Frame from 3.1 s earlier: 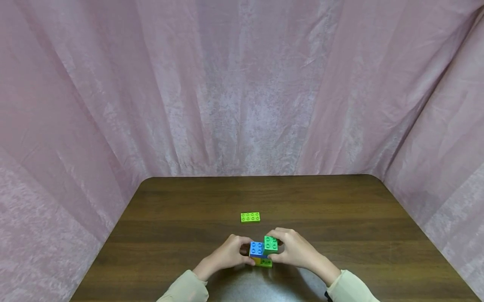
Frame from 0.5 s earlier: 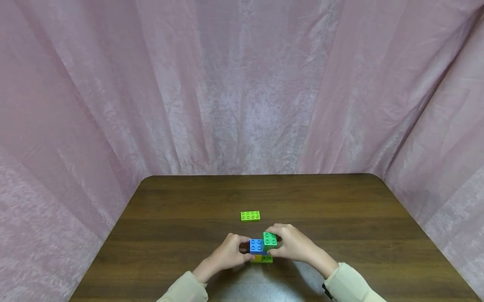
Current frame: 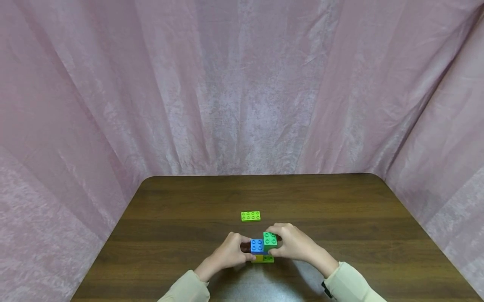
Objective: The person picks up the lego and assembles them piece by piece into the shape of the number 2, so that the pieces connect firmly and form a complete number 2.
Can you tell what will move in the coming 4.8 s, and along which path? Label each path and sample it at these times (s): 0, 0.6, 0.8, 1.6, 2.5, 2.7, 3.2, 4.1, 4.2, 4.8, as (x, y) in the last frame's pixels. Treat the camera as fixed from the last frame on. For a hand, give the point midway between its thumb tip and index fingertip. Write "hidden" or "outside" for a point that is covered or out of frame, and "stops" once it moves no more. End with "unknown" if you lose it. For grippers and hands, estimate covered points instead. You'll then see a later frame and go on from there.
left hand: (255, 253) (255, 254) (255, 252) (255, 249) (254, 250) (254, 250) (255, 250) (254, 247) (253, 248) (239, 219)

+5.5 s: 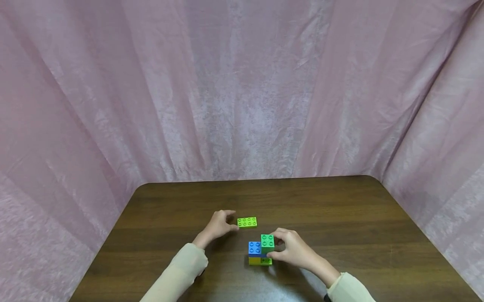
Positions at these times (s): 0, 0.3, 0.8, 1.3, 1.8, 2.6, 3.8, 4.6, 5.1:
lime flat lego plate: (247, 222) (247, 222) (247, 222) (247, 222) (248, 222) (245, 223) (244, 224) (257, 228) (259, 232)
left hand: (236, 220) (236, 221) (237, 223) (237, 224) (240, 223) (237, 223) (236, 224) (248, 227) (250, 230)

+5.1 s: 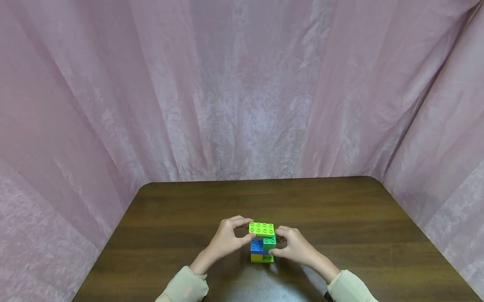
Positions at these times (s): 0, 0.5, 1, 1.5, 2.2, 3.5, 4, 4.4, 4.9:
left hand: (253, 228) (254, 234) (254, 236) (254, 235) (254, 244) (256, 252) stops
right hand: (266, 246) (266, 246) (266, 245) (264, 234) (265, 232) (265, 234) (264, 236) stops

